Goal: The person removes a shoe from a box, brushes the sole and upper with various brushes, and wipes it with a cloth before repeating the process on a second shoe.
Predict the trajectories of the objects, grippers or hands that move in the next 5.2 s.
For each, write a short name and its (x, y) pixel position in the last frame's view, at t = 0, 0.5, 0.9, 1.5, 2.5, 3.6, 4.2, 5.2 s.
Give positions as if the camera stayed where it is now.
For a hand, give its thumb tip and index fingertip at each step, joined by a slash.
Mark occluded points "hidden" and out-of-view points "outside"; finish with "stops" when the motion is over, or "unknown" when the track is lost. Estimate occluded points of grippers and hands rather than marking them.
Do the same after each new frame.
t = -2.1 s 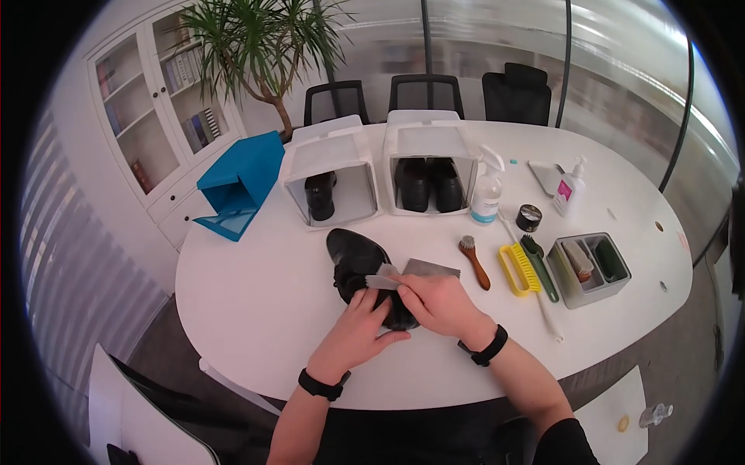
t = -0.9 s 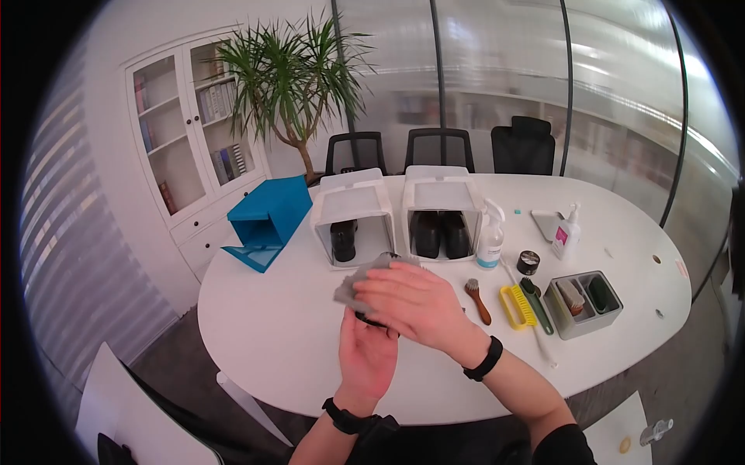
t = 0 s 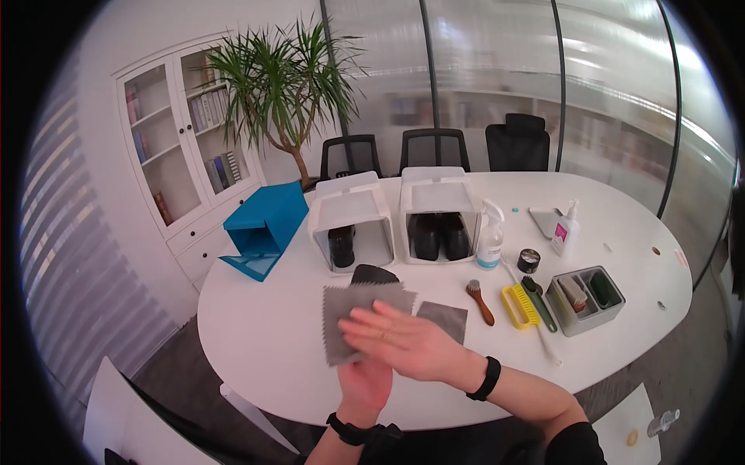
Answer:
black leather lace-up shoe: (372, 279) (392, 324) (355, 341) (362, 343) (360, 344) (364, 336) (370, 324) (356, 327)
grey polishing cloth: (362, 320) (335, 318) (380, 323) (371, 330) (375, 325) (407, 314) (331, 319) (384, 296)
left hand: (336, 340)/(353, 311) (311, 351)/(325, 329) (303, 356)/(313, 346) (347, 344)/(355, 340) (339, 345)/(347, 344) (336, 339)/(352, 336) (309, 338)/(338, 323) (396, 341)/(392, 339)
right hand: (376, 348)/(353, 331) (347, 345)/(326, 327) (388, 342)/(373, 328) (377, 343)/(364, 331) (383, 349)/(359, 333) (426, 327)/(404, 305) (328, 345)/(309, 330) (394, 318)/(378, 299)

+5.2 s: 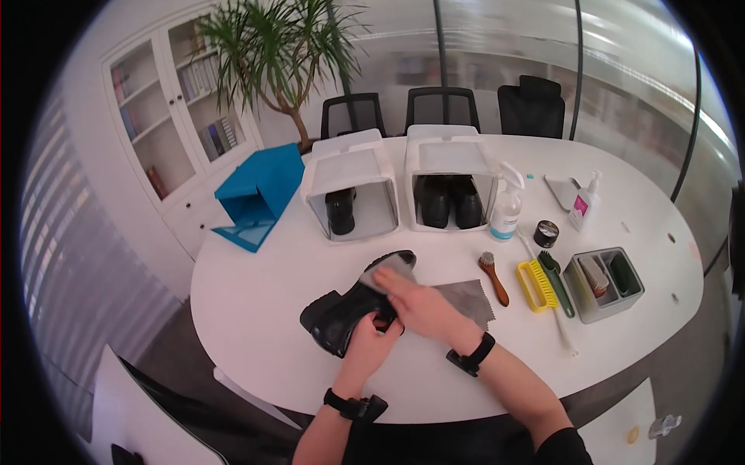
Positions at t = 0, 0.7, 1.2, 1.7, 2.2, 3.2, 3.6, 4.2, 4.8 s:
black leather lace-up shoe: (354, 306) (375, 275) (374, 285) (389, 222) (377, 254) (370, 246) (373, 219) (351, 264) (360, 233)
grey polishing cloth: (387, 272) (376, 284) (414, 228) (370, 251) (399, 195) (377, 203) (362, 243) (375, 218) (362, 268)
left hand: (399, 323)/(394, 319) (386, 312)/(380, 299) (360, 315)/(364, 307) (312, 263)/(351, 246) (327, 276)/(363, 252) (352, 284)/(374, 254) (323, 286)/(376, 252) (378, 325)/(370, 266) (406, 357)/(391, 307)
right hand: (397, 297)/(379, 275) (371, 306)/(350, 301) (409, 254)/(396, 236) (366, 293)/(337, 282) (401, 236)/(380, 214) (392, 241)/(368, 215) (382, 276)/(354, 266) (395, 259)/(361, 240) (370, 316)/(338, 307)

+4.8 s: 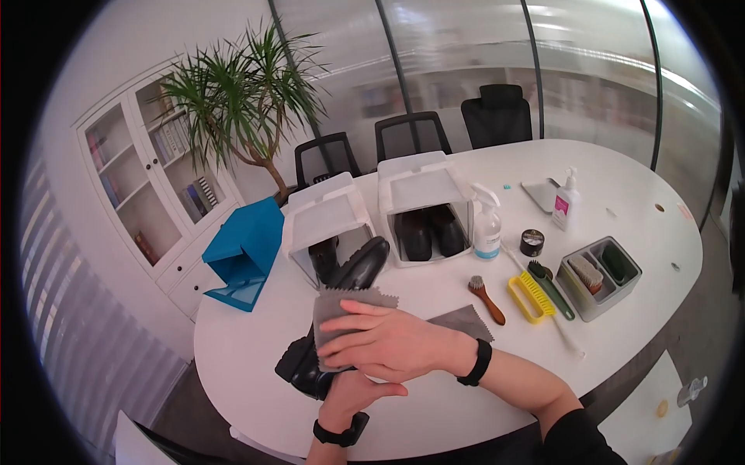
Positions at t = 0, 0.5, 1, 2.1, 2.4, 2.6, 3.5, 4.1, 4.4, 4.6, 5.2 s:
black leather lace-up shoe: (343, 285) (343, 317) (352, 333) (333, 341) (322, 338) (321, 336) (321, 338) (284, 334) (272, 340) (267, 356) (282, 341)
grey polishing cloth: (348, 322) (363, 253) (345, 277) (353, 303) (348, 348) (353, 351) (351, 359) (346, 370) (338, 367) (353, 364) (368, 368)
left hand: (408, 396)/(387, 349) (395, 387)/(362, 334) (276, 351)/(321, 312) (292, 336)/(314, 319) (290, 342)/(310, 329) (289, 345)/(310, 329) (294, 345)/(315, 328) (280, 355)/(291, 331) (275, 359)/(289, 335) (267, 371)/(280, 344) (259, 360)/(271, 330)
right hand: (364, 365)/(331, 362) (386, 290)/(357, 273) (361, 314)/(335, 287) (362, 323)/(353, 306) (364, 378)/(340, 361) (356, 383)/(343, 357) (367, 384)/(330, 356) (363, 371)/(329, 360) (359, 372)/(324, 356) (368, 365)/(336, 342) (363, 356)/(348, 352)

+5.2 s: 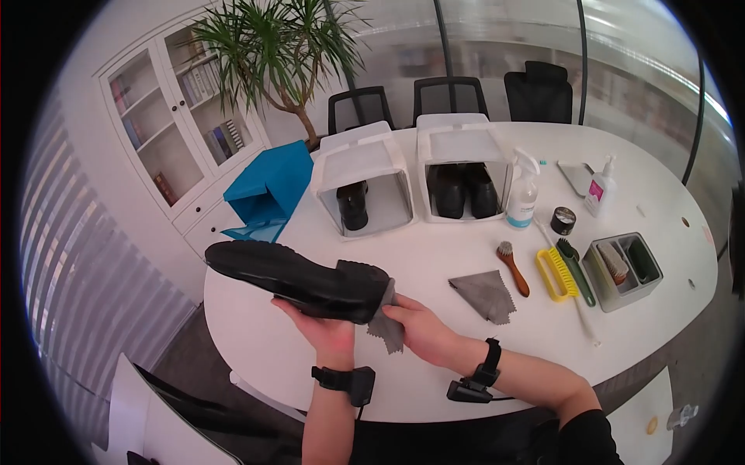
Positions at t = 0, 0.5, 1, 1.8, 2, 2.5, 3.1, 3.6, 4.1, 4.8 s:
black leather lace-up shoe: (300, 281) (341, 283) (421, 306) (389, 279) (419, 291) (388, 310) (382, 309) (380, 266) (359, 292) (365, 292)
grey polishing cloth: (388, 320) (387, 283) (406, 254) (346, 319) (325, 334) (431, 276) (425, 277) (479, 282) (485, 289) (485, 289)
wooden-handled round shoe brush: (513, 269) (513, 269) (513, 269) (513, 269) (513, 269) (513, 269) (513, 269) (513, 269) (512, 262) (417, 334)
left hand: (273, 300)/(290, 269) (329, 291)/(356, 276) (377, 301)/(401, 289) (398, 324)/(410, 300) (404, 329)/(417, 306) (415, 331)/(430, 303) (409, 336)/(420, 306) (358, 299)/(364, 270) (318, 298)/(348, 279) (332, 294)/(362, 281)
right hand: (384, 306)/(368, 300) (406, 293)/(389, 300) (457, 243)/(424, 244) (371, 340)/(345, 323) (343, 359)/(325, 344) (463, 297)/(438, 279) (464, 300)/(436, 277) (490, 296)/(486, 276) (512, 266)/(521, 267) (434, 340)/(411, 314)

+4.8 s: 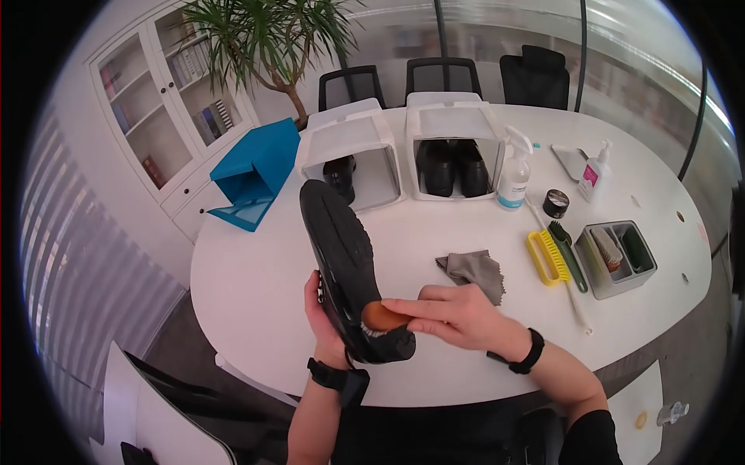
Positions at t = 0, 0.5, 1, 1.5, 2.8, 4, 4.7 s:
black leather lace-up shoe: (347, 270) (331, 271) (336, 270) (323, 278) (307, 278) (366, 291) (356, 295)
wooden-handled round shoe brush: (399, 314) (404, 296) (409, 300) (430, 271) (409, 322) (368, 238) (376, 180)
left hand: (313, 272)/(344, 258) (294, 294)/(318, 265) (300, 287)/(322, 260) (293, 287)/(317, 266) (283, 290)/(303, 268) (331, 288)/(361, 267) (326, 300)/(354, 277)
right hand: (417, 321)/(392, 293) (414, 315)/(395, 290) (421, 312)/(402, 289) (434, 287)/(424, 259) (425, 331)/(401, 314) (380, 262)/(361, 218) (377, 202)/(369, 163)

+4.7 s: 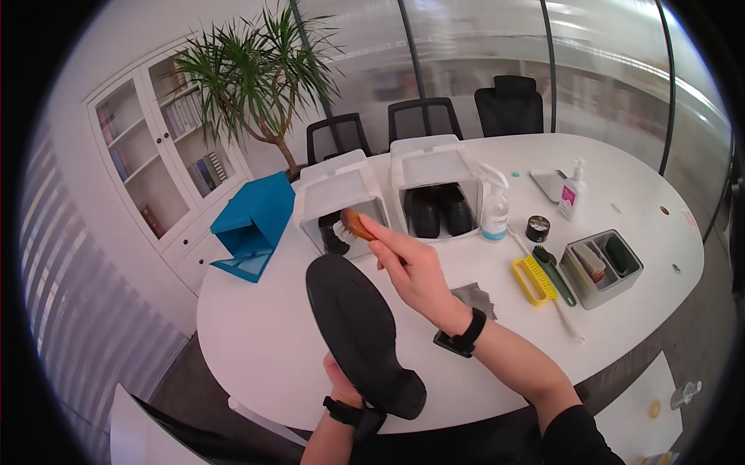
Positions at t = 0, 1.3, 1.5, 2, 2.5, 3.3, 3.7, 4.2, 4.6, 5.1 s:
black leather lace-up shoe: (361, 335) (338, 324) (342, 325) (357, 319) (360, 314) (353, 310) (349, 315) (374, 332) (360, 337) (353, 348)
wooden-handled round shoe brush: (370, 235) (381, 304) (398, 332) (397, 325) (364, 243) (406, 326) (439, 251) (336, 375) (361, 358) (478, 271)
left hand: (334, 341)/(357, 319) (313, 331)/(334, 311) (307, 324)/(325, 309) (320, 322)/(338, 309) (325, 323)/(349, 302) (317, 326)/(339, 303) (385, 341)/(378, 314) (391, 363)/(398, 347) (382, 367)/(386, 350) (388, 371)/(381, 351)
right hand: (372, 253)/(363, 221) (387, 316)/(371, 293) (406, 340)/(385, 321) (408, 332)/(385, 324) (376, 254)/(358, 232) (420, 331)/(397, 319) (440, 267)/(432, 240) (354, 380)/(326, 366) (378, 363)/(352, 347) (482, 265)/(470, 271)

